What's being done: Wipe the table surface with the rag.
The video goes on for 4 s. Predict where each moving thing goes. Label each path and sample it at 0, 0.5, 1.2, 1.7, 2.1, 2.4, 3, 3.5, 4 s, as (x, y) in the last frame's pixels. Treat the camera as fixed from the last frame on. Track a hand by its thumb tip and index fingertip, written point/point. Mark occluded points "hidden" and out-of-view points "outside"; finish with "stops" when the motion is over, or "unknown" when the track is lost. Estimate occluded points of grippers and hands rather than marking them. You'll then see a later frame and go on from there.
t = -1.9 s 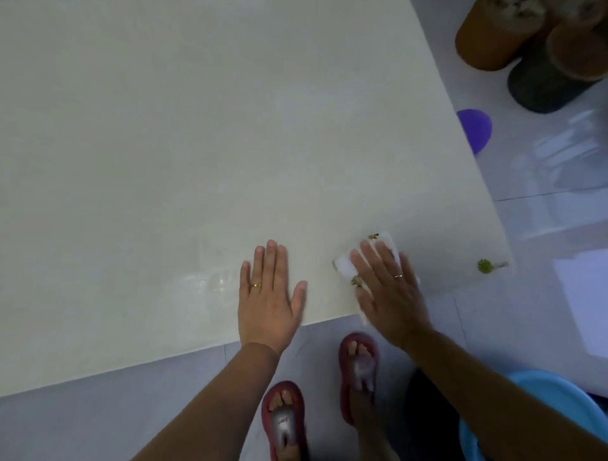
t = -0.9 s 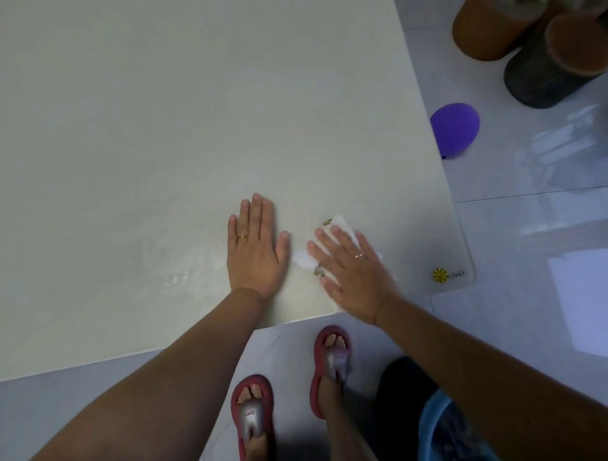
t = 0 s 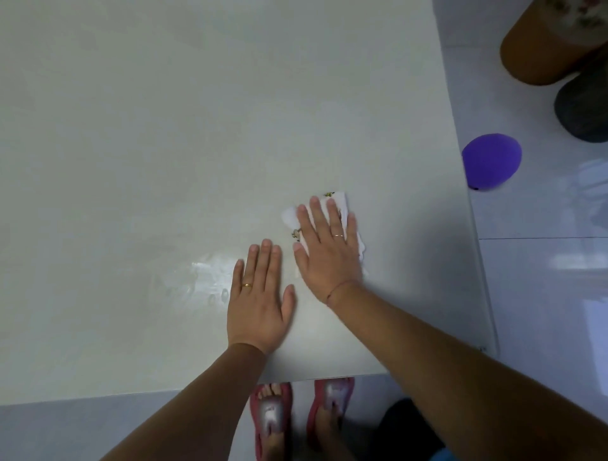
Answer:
white patterned rag: (325, 231) (315, 202) (362, 140) (362, 108) (338, 94) (317, 87) (299, 71) (313, 42) (296, 17)
left hand: (286, 283)/(272, 247) (286, 285)/(272, 247) (287, 288)/(275, 252) (308, 170)/(288, 141) (309, 174)/(287, 144) (309, 174)/(288, 144) (308, 176)/(288, 149) (307, 100)/(284, 73) (308, 102)/(285, 78)
right hand: (298, 244)/(301, 208) (289, 215)/(293, 182) (342, 150)/(348, 121) (344, 115)/(353, 85) (323, 105)/(319, 76) (294, 90)/(303, 60) (284, 86)/(276, 57) (296, 53)/(291, 25) (278, 28)/(272, 0)

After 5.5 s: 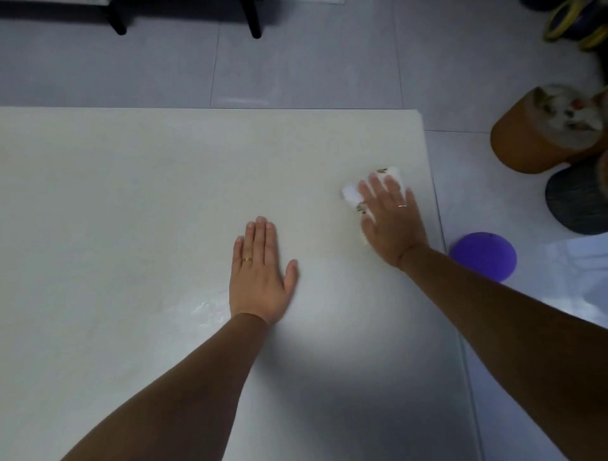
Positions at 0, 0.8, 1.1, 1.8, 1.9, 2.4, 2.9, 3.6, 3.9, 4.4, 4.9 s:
white patterned rag: (380, 203) (376, 285) (410, 304) (407, 411) (429, 421) outside outside (441, 342) (429, 295) (421, 244) (418, 194)
left hand: (290, 259)/(266, 223) (332, 360)/(311, 317) (332, 360)/(309, 317) (329, 360)/(309, 315) (328, 360)/(309, 316) (351, 375)/(327, 332) (376, 374)/(351, 330) (372, 374)/(349, 331) (372, 373)/(349, 330) (367, 285)/(349, 249) (349, 237)/(329, 204)
right hand: (367, 216)/(365, 186) (354, 299)/(359, 260) (389, 309)/(405, 273) (392, 429)/(389, 381) (412, 435)/(419, 386) outside (436, 460)/(459, 420) (416, 353)/(422, 310) (398, 286)/(424, 257) (398, 238)/(417, 211) (398, 187)/(414, 160)

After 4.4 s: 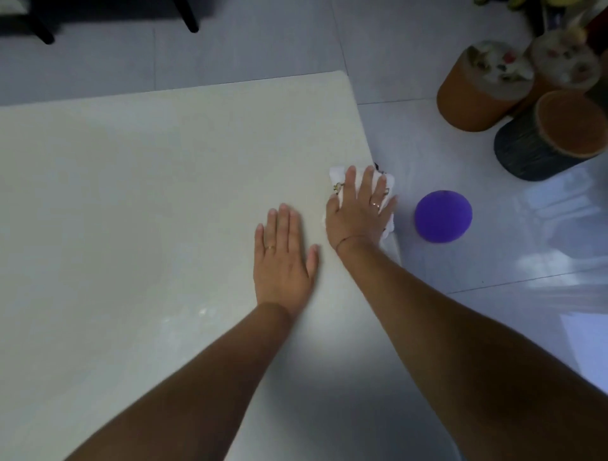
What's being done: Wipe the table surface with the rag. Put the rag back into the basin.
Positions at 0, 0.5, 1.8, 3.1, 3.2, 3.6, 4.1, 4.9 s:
white patterned rag: (361, 198) (354, 151) (347, 139) outside outside outside outside hidden
left hand: (310, 243)/(289, 211) (287, 200)/(265, 171) (286, 200)/(264, 171) outside/(360, 422) outside/(371, 437) outside outside unknown
right hand: (337, 195)/(352, 167) (333, 147)/(345, 119) (329, 146)/(335, 115) outside/(394, 435) outside/(397, 452) outside outside unknown

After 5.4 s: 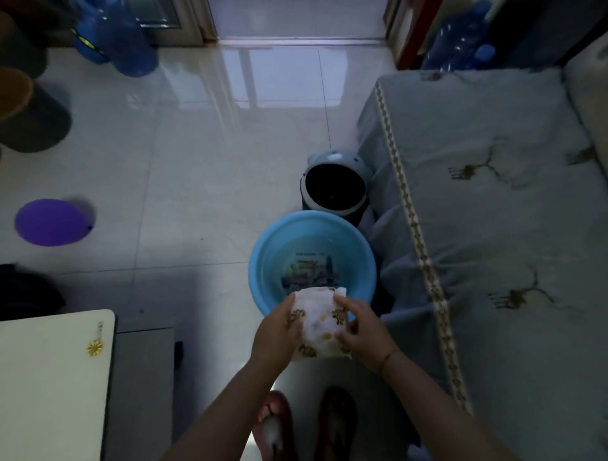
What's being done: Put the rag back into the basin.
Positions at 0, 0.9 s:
left hand: (305, 315)/(307, 291) (298, 333)/(298, 322)
right hand: (336, 331)/(334, 294) (335, 337)/(333, 318)

